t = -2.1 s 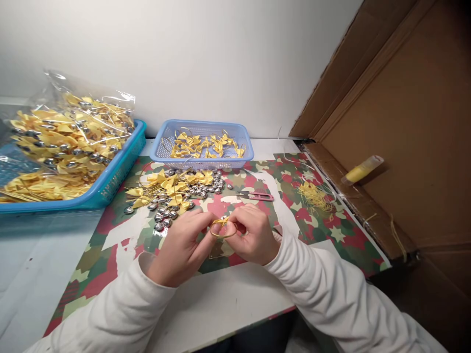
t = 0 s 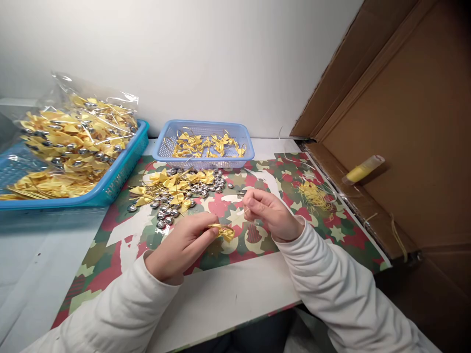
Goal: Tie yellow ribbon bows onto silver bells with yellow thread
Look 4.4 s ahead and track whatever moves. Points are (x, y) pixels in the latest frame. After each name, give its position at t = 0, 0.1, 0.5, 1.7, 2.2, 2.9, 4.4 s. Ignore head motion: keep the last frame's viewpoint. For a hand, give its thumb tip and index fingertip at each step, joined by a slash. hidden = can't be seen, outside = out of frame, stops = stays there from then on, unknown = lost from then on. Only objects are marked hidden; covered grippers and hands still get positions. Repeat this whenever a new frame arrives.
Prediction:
yellow ribbon bow with silver bell and thread: (224, 231) (222, 231) (220, 229) (222, 237) (221, 235) (220, 221) (214, 225)
left hand: (218, 224)/(203, 242) (216, 222)/(201, 241) (213, 221)/(198, 238) (218, 224)/(205, 244) (218, 223)/(207, 245) (230, 223)/(227, 226) (219, 225)/(212, 236)
right hand: (247, 199)/(252, 211) (255, 191)/(261, 207) (242, 200)/(242, 205) (223, 231)/(227, 235) (226, 231)/(228, 234) (227, 221)/(233, 230) (227, 225)/(230, 229)

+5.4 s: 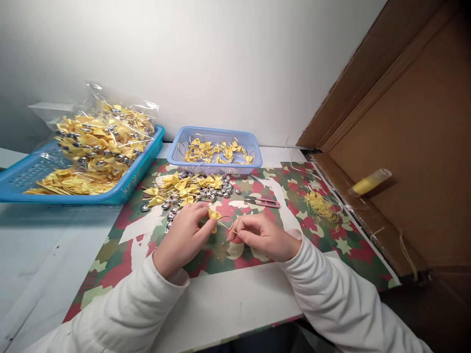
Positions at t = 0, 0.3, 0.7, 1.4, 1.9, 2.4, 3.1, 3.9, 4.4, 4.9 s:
yellow ribbon bow with silver bell and thread: (214, 218) (224, 224) (235, 223) (229, 230) (237, 234) (229, 236) (234, 242) (230, 233) (231, 235) (225, 236)
left hand: (215, 215)/(208, 228) (232, 239)/(229, 223) (229, 242)/(230, 239) (225, 216)/(217, 235) (238, 228)/(243, 212) (232, 229)/(232, 225) (239, 228)/(236, 239) (236, 228)/(232, 231) (233, 221)/(229, 234) (230, 221)/(227, 234)
right hand: (233, 238)/(244, 244) (233, 226)/(237, 235) (239, 222)/(248, 228) (246, 224)/(263, 231) (252, 224)/(264, 233) (245, 228)/(252, 233) (234, 223)/(239, 228) (234, 223)/(232, 229) (231, 226)/(234, 226) (235, 225)/(232, 226)

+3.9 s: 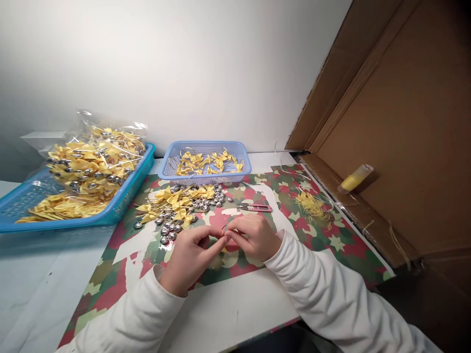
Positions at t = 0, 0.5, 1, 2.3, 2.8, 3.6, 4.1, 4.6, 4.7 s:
yellow ribbon bow with silver bell and thread: (224, 242) (224, 243) (218, 245) (220, 248) (221, 248) (215, 246) stops
left hand: (229, 237)/(226, 239) (225, 230)/(223, 243) (222, 229)/(221, 243) (225, 232)/(222, 248) (224, 231)/(221, 246) (220, 232)/(221, 245) (219, 233)/(220, 246) stops

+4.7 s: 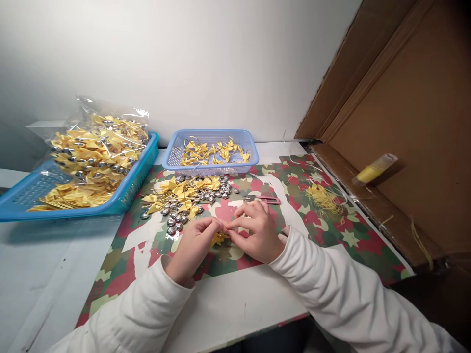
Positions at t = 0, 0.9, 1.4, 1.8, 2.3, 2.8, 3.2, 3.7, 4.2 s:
yellow ribbon bow with silver bell and thread: (219, 238) (218, 236) (225, 241) (228, 245) (231, 238) stops
left hand: (222, 224)/(224, 236) (217, 218)/(217, 230) (224, 225)/(222, 239) (230, 229)/(225, 246) (233, 237)/(236, 245) (233, 236)/(234, 241) (232, 236)/(224, 246) (233, 235)/(236, 241) (228, 238)/(233, 247)
right hand: (228, 226)/(225, 231) (228, 230)/(216, 222) (227, 228)/(221, 228) (231, 234)/(233, 239) (240, 231)/(250, 235) (242, 222)/(251, 225) (243, 223)/(252, 225) (243, 221)/(252, 222) (244, 219)/(253, 221)

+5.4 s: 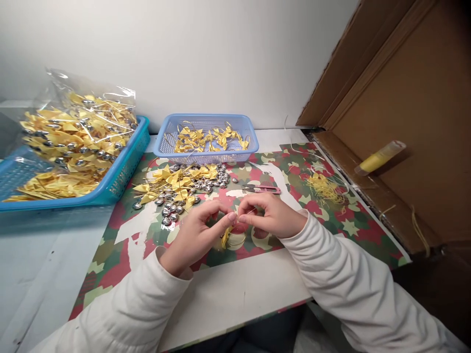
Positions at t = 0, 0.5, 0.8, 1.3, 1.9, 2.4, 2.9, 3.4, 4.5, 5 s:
left hand: (233, 212)/(231, 222) (236, 216)/(236, 227) (235, 217)/(235, 218) (233, 216)/(231, 211) (233, 217)/(230, 216) (231, 215)/(229, 212) (230, 214)/(228, 211) (230, 213)/(228, 210) (228, 213)/(226, 210) (227, 211)/(223, 209)
right hand: (237, 218)/(242, 223) (235, 218)/(239, 221) (235, 210)/(239, 215) (237, 215)/(241, 219) (240, 236)/(235, 236) (237, 229)/(228, 232) (239, 233)/(239, 238) (237, 232)/(238, 237) (226, 231)/(237, 237) (226, 232)/(246, 236)

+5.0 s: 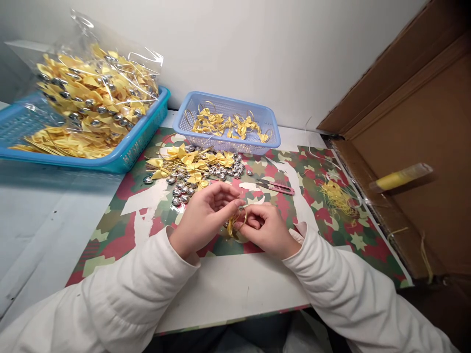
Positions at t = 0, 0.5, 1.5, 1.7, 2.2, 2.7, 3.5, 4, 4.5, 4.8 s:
left hand: (245, 202)/(240, 199) (243, 198)/(236, 196) (249, 199)/(236, 197) (243, 194)/(230, 194) (234, 189)/(228, 189) (224, 188)/(224, 182) (236, 212)/(235, 210) (238, 209)/(231, 219) stops
right hand: (236, 223)/(256, 230) (231, 222)/(249, 232) (233, 224)/(249, 231) (232, 222)/(245, 231) (234, 218)/(235, 226) (235, 217)/(237, 224) (237, 219)/(245, 228) (236, 219)/(249, 226) stops

